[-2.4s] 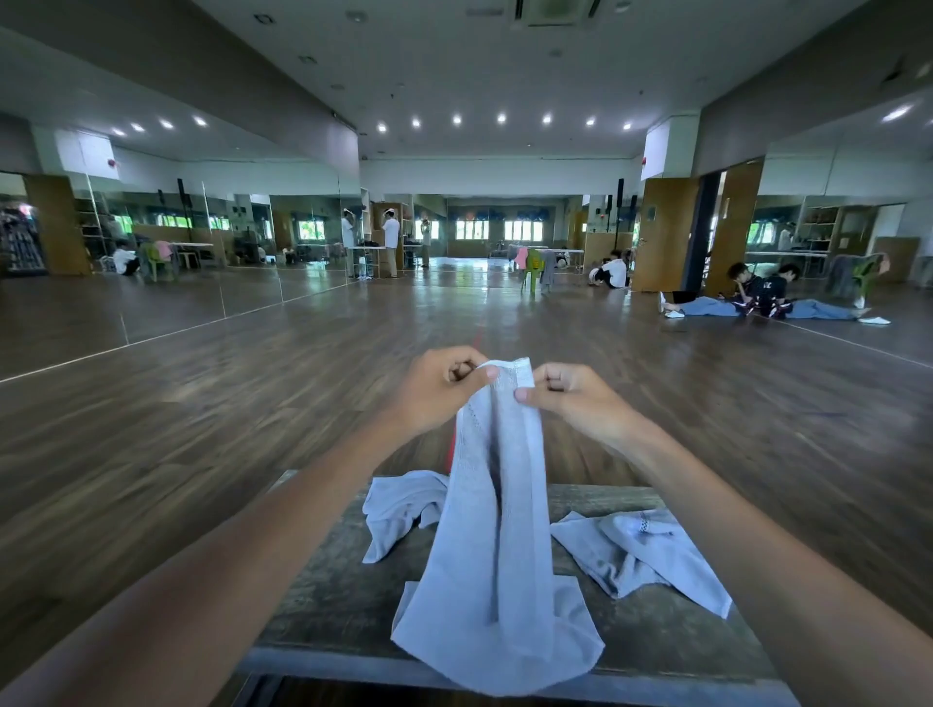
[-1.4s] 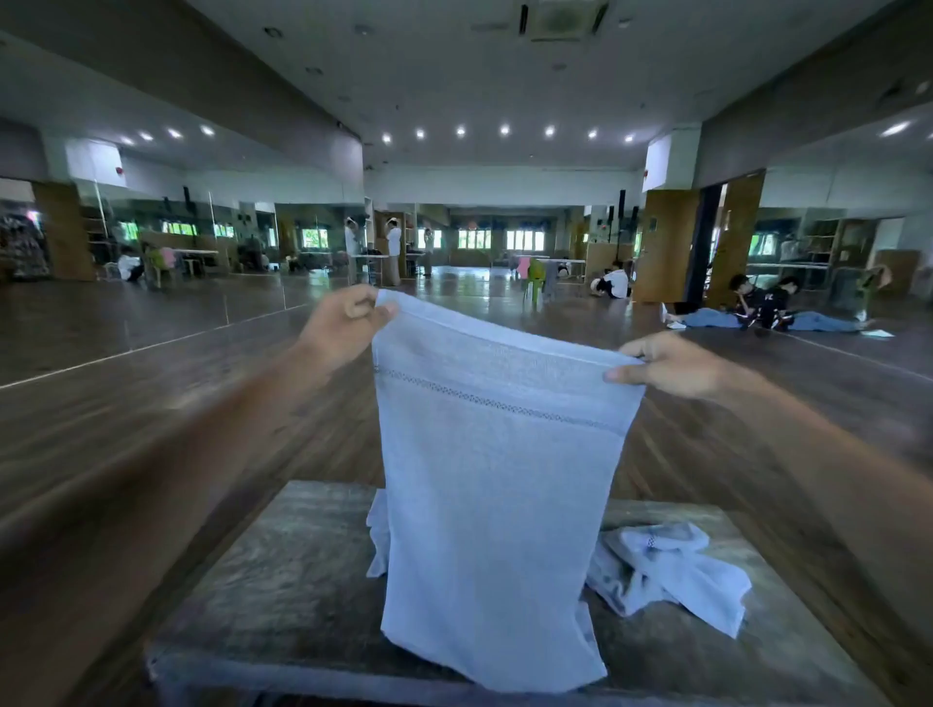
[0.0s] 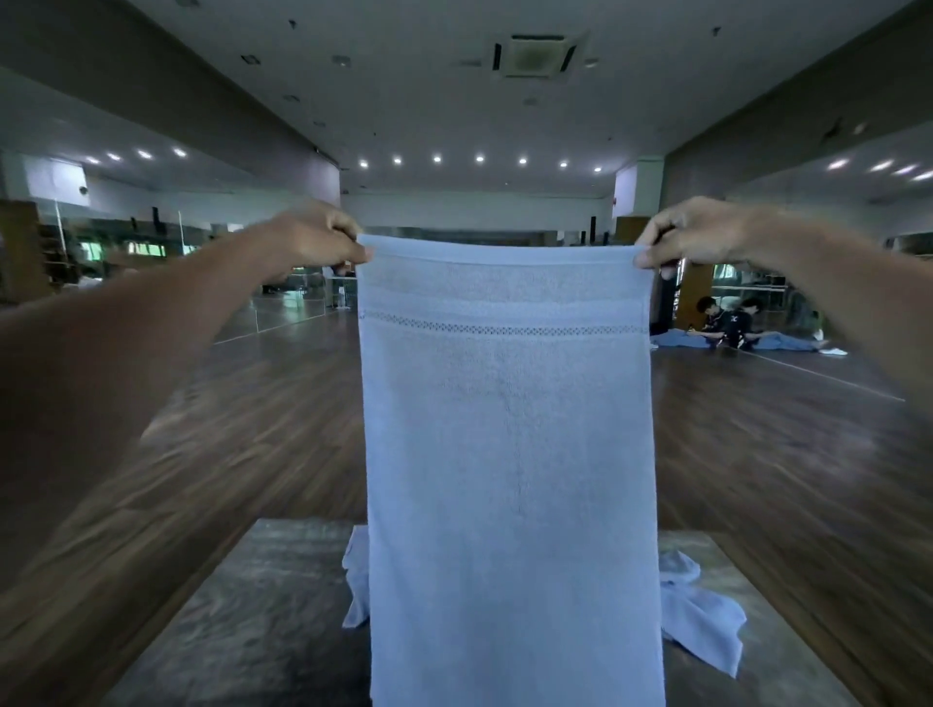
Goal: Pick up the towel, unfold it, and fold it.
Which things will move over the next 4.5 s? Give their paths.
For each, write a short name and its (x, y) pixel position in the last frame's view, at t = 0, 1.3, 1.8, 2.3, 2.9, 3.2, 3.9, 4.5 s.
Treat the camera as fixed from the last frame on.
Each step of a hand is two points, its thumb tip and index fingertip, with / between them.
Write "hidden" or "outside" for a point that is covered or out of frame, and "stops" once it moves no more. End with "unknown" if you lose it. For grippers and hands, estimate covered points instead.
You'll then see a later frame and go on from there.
white towel with checkered stripe: (510, 488) (497, 639) (499, 652) (499, 653) (500, 662) (513, 627) (519, 590) (508, 633)
left hand: (371, 256)/(365, 255) (393, 690)/(397, 687) outside (386, 703)/(392, 701) outside (389, 591)/(378, 592) (384, 482)/(360, 494) (385, 493)/(385, 488)
right hand: (643, 264)/(639, 267) outside outside outside outside (641, 598)/(634, 593) (656, 486)/(652, 493) (630, 511)/(626, 519)

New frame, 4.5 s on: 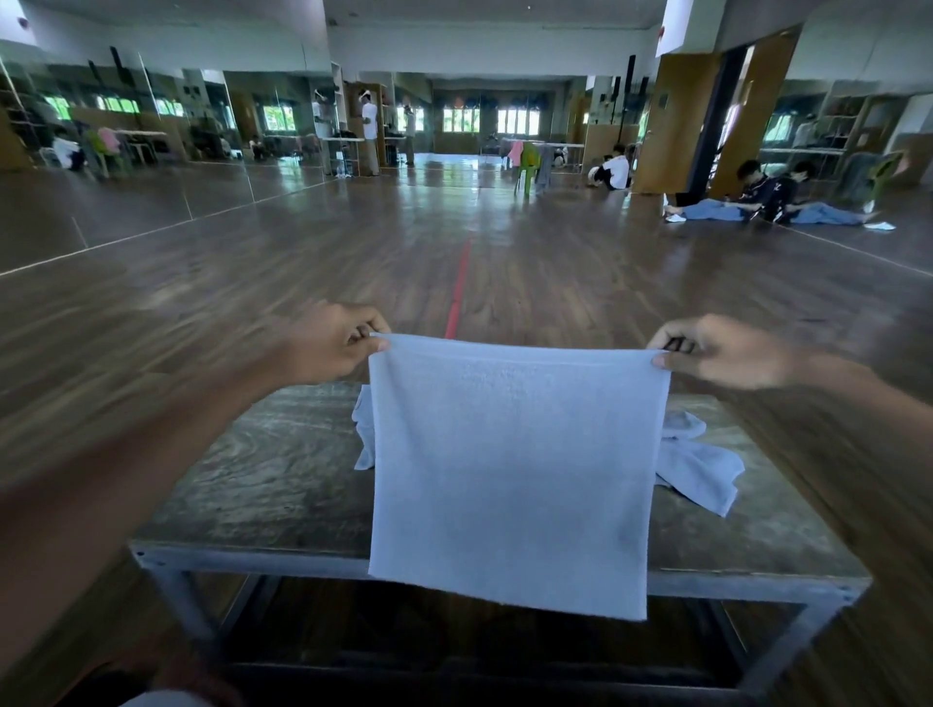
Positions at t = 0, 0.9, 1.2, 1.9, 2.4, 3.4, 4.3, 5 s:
white towel with checkered stripe: (513, 474) (508, 501) (508, 514) (505, 519) (511, 505) (488, 506) (480, 503) (475, 505)
left hand: (382, 340)/(384, 335) (410, 548)/(409, 539) (388, 546)/(392, 532) (387, 574)/(392, 552) (392, 462)/(393, 458) (392, 454)/(390, 462) (416, 511)/(395, 484) (550, 534)/(547, 516)
right hand: (654, 362)/(649, 370) (626, 537)/(623, 537) (622, 555)/(618, 554) (624, 598)/(617, 574) (649, 480)/(651, 486) (585, 458)/(585, 467) (532, 514)/(548, 478) (575, 477)/(557, 460)

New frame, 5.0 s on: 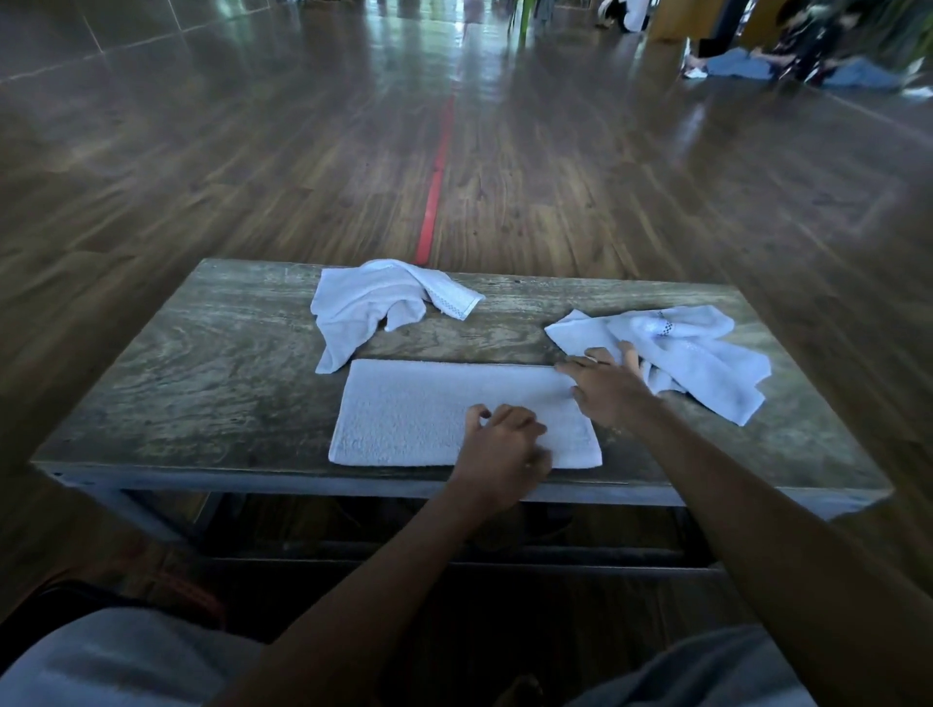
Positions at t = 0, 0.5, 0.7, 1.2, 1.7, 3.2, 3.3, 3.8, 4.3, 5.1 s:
white towel with checkered stripe: (459, 414) (462, 414) (459, 411) (421, 405) (405, 415) (465, 400) (467, 399) (457, 398) stops
left hand: (547, 450)/(544, 428) (591, 465)/(585, 467) (572, 436)/(592, 422) (410, 420)/(398, 432) (334, 428)/(331, 435) (447, 381)/(426, 350) (449, 380)/(427, 346) (433, 399)/(423, 363) (427, 452)/(411, 440) (437, 429)/(409, 463)
right hand: (576, 382)/(556, 361) (568, 376)/(568, 379) (564, 353)/(559, 342) (443, 337)/(431, 329) (365, 360)/(367, 358) (474, 387)/(492, 350) (477, 384)/(492, 348) (461, 393)/(473, 356) stops

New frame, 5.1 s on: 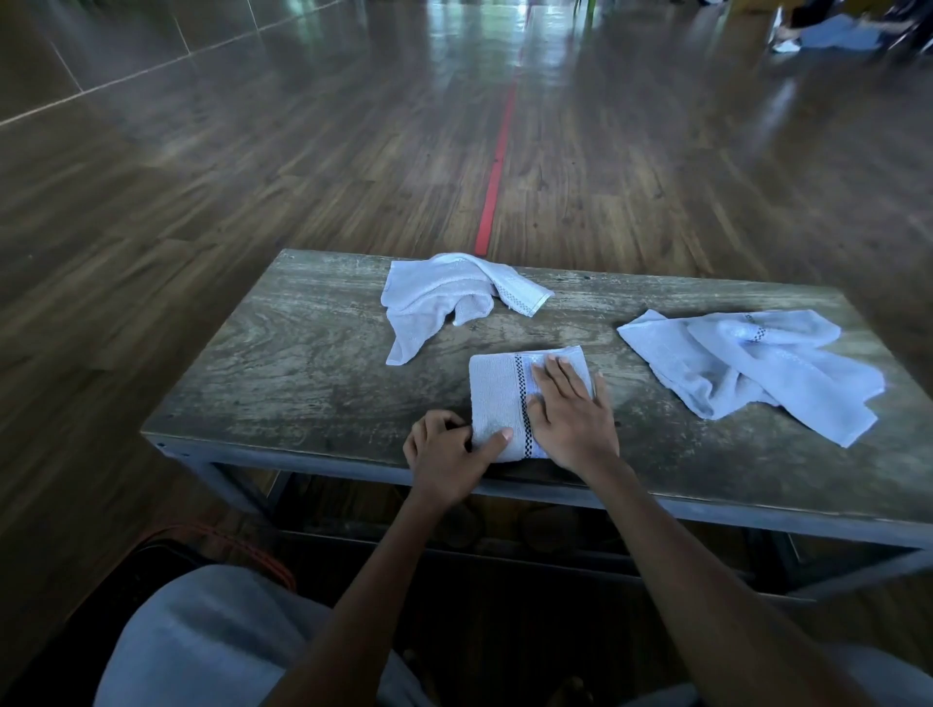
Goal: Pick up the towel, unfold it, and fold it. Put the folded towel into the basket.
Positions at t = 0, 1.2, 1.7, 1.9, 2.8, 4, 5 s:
white towel with checkered stripe: (525, 402) (543, 399) (542, 402) (545, 403) (531, 404) (246, 491) (113, 668)
left hand: (508, 430)/(478, 461) (565, 415)/(547, 372) (561, 410)/(544, 368) (547, 408)/(541, 368) (497, 392)/(475, 357) (129, 519)/(94, 464) outside
right hand: (533, 394)/(540, 358) (586, 437)/(589, 436) (586, 419)/(592, 457) (590, 420)/(599, 459) (562, 386)/(585, 361) (320, 395)/(293, 403) (152, 604)/(126, 602)

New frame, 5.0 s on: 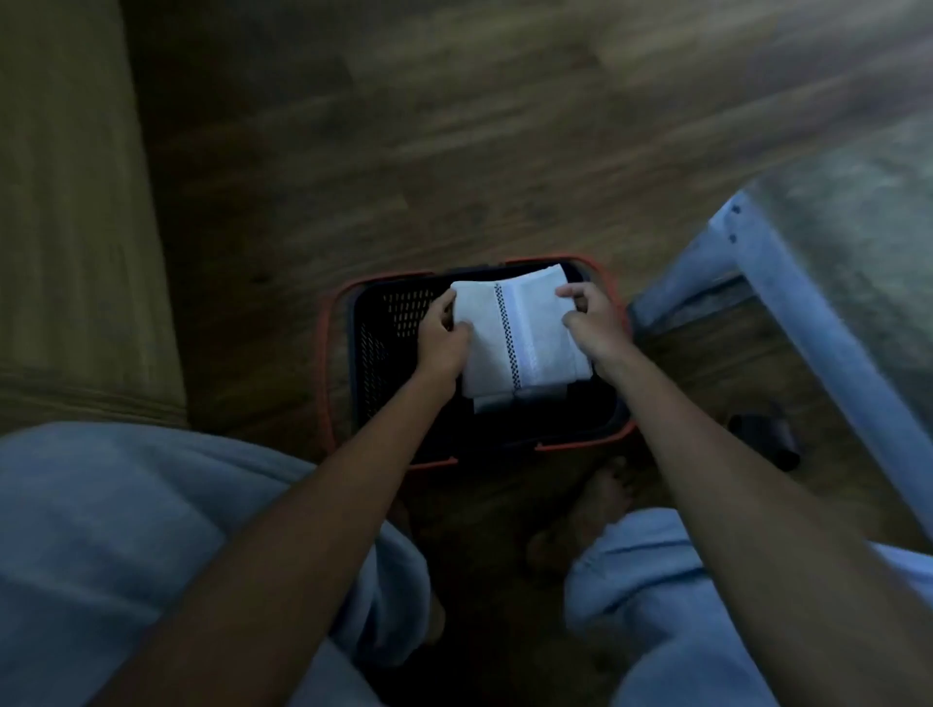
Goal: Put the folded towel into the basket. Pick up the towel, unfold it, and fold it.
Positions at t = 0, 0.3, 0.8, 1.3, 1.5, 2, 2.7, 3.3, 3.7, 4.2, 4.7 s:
left hand: (465, 326)/(452, 294) (469, 339)/(457, 316) (496, 346)/(482, 314) (483, 321)/(474, 305) (500, 255)/(480, 251) outside/(881, 247) outside outside outside unknown
right hand: (574, 320)/(557, 296) (554, 334)/(542, 312) (534, 350)/(541, 308) (548, 330)/(552, 310) (604, 271)/(608, 271) outside outside outside outside unknown

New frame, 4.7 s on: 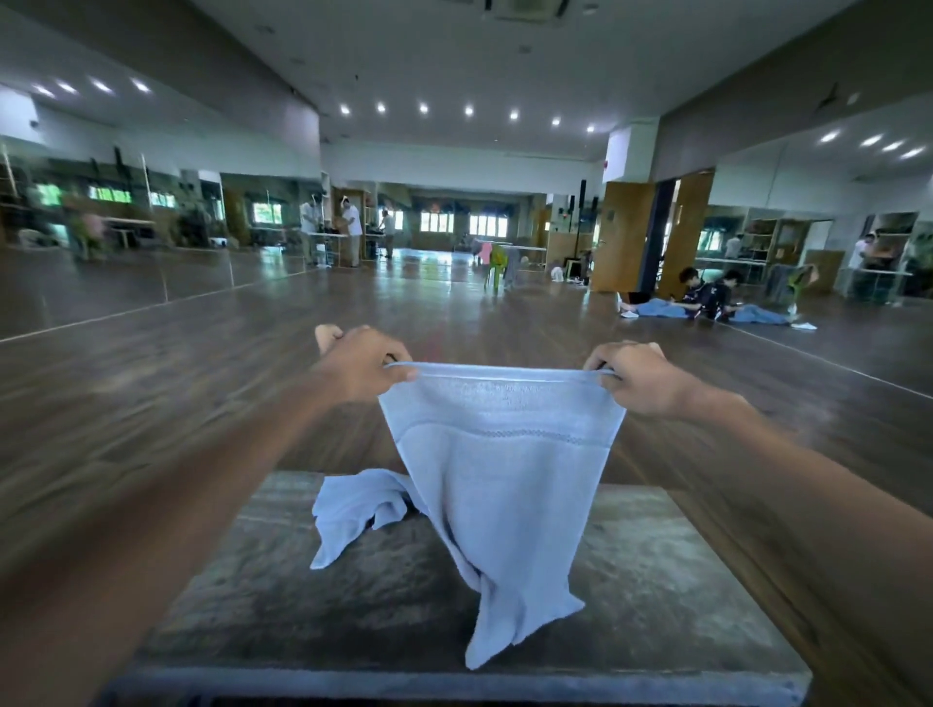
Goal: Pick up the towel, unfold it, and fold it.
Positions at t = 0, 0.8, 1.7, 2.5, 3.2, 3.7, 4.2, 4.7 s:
white towel with checkered stripe: (510, 488) (466, 394) (480, 437) (479, 569) (478, 589) (478, 595) (476, 601) (476, 578)
left hand: (413, 363)/(406, 374) (342, 189)/(344, 194) (362, 239)/(363, 241) (391, 450)/(397, 456) (396, 566)/(398, 576) (377, 637)/(381, 636) (371, 661)/(373, 655) (379, 553)/(373, 550)
right hand: (609, 372)/(587, 374) (612, 190)/(606, 198) (590, 248)/(588, 258) (573, 464)/(564, 461) (560, 576)/(556, 576) (581, 636)/(574, 634) (572, 674)/(567, 654) (599, 566)/(590, 564)

